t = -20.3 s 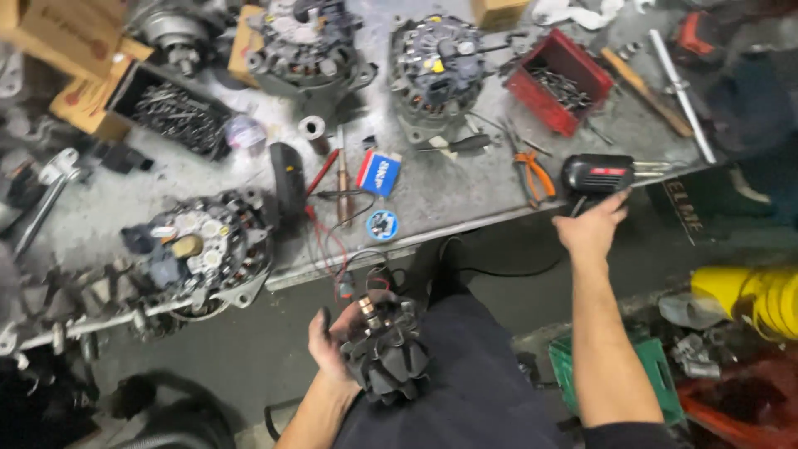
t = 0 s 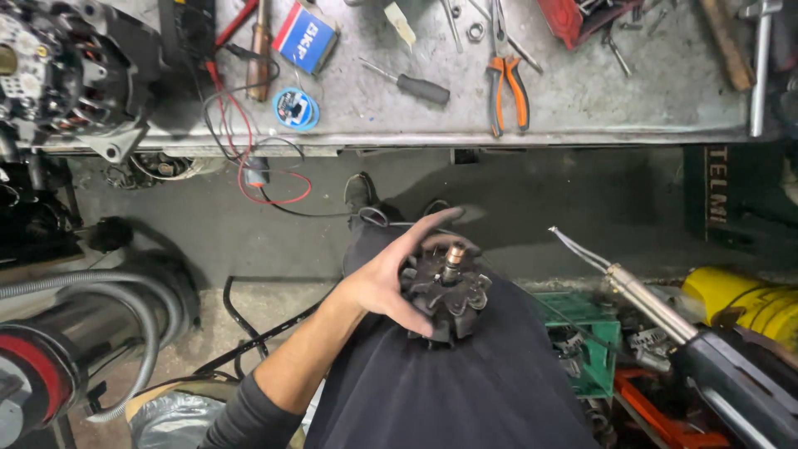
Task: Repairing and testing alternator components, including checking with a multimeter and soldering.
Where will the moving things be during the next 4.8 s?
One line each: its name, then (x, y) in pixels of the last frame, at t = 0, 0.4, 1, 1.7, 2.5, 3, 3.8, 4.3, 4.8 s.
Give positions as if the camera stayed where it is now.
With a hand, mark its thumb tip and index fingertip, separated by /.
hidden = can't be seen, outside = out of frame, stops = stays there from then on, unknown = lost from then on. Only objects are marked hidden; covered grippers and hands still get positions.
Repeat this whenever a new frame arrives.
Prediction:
black claw-pole alternator rotor with copper slip rings: (445, 294) (419, 305) (340, 273) (293, 279) (250, 257) (220, 260) (168, 251) (248, 237) (315, 209)
black soldering gun: hidden (732, 334) (680, 321) (609, 327) (571, 186) (590, 119) (598, 117) stops
left hand: (422, 337)/(460, 212) (414, 342)/(431, 251) (323, 347)/(293, 361) (282, 353)/(260, 358) (262, 296)/(228, 260) (211, 305)/(172, 298) (75, 306)/(141, 141) (117, 262)/(189, 139) (243, 236)/(261, 128)

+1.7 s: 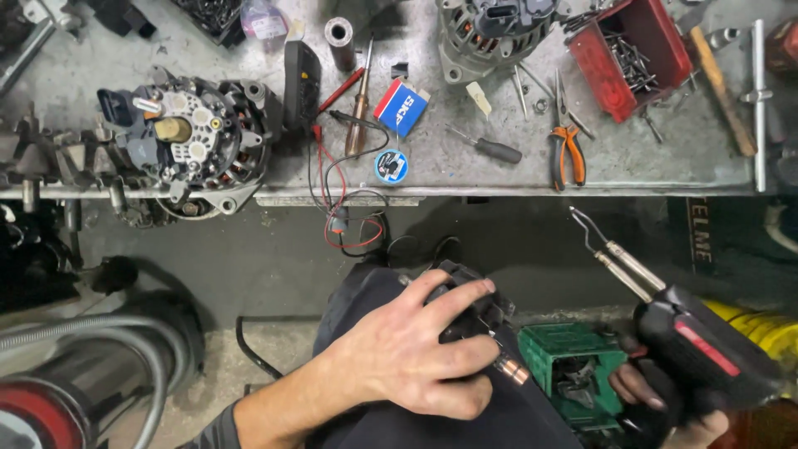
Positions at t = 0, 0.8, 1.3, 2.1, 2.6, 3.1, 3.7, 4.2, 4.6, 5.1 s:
black claw-pole alternator rotor with copper slip rings: (464, 312) (387, 293) (380, 297) (364, 289) (378, 275) (412, 247) (438, 244) (458, 147) (441, 144) (441, 144)
black soldering gun: (698, 349) (640, 226) (634, 169) (640, 166) stops
left hand: (477, 378)/(471, 382) (400, 329)/(396, 297) (385, 338)/(365, 332) (318, 340)/(344, 195) (323, 300)/(357, 190) (382, 274)/(381, 176) (388, 268)/(395, 217) (369, 278)/(374, 242) (360, 266)/(362, 232) (413, 268)/(407, 232)
right hand: (709, 398)/(649, 333) (598, 244)/(681, 221) (595, 180)/(671, 176) (564, 222)/(579, 213) (466, 282)/(459, 235) (444, 250)/(417, 230) (477, 249)/(444, 216) (428, 152)/(481, 133) (494, 135)/(523, 124) (494, 169)/(514, 150)

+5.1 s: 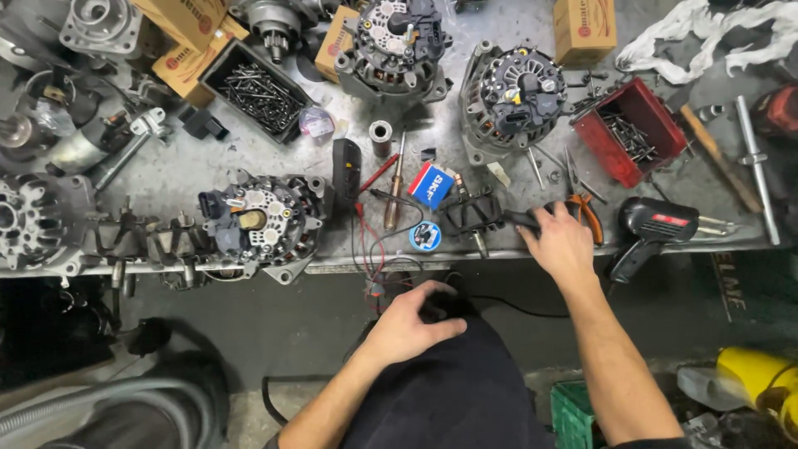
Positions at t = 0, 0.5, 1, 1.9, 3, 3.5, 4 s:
small black-handled screwdriver: (516, 218) (545, 187) stops
left hand: (460, 328)/(450, 294) (516, 332)/(497, 303) (511, 342)/(489, 317) (467, 244)/(500, 226) (484, 240)/(504, 220) (486, 239)/(503, 211) (479, 234)/(498, 222)
right hand: (521, 232)/(538, 213) (560, 185)/(567, 171) (562, 182)/(571, 163) (490, 268)/(492, 258) (498, 252)/(505, 242) unknown

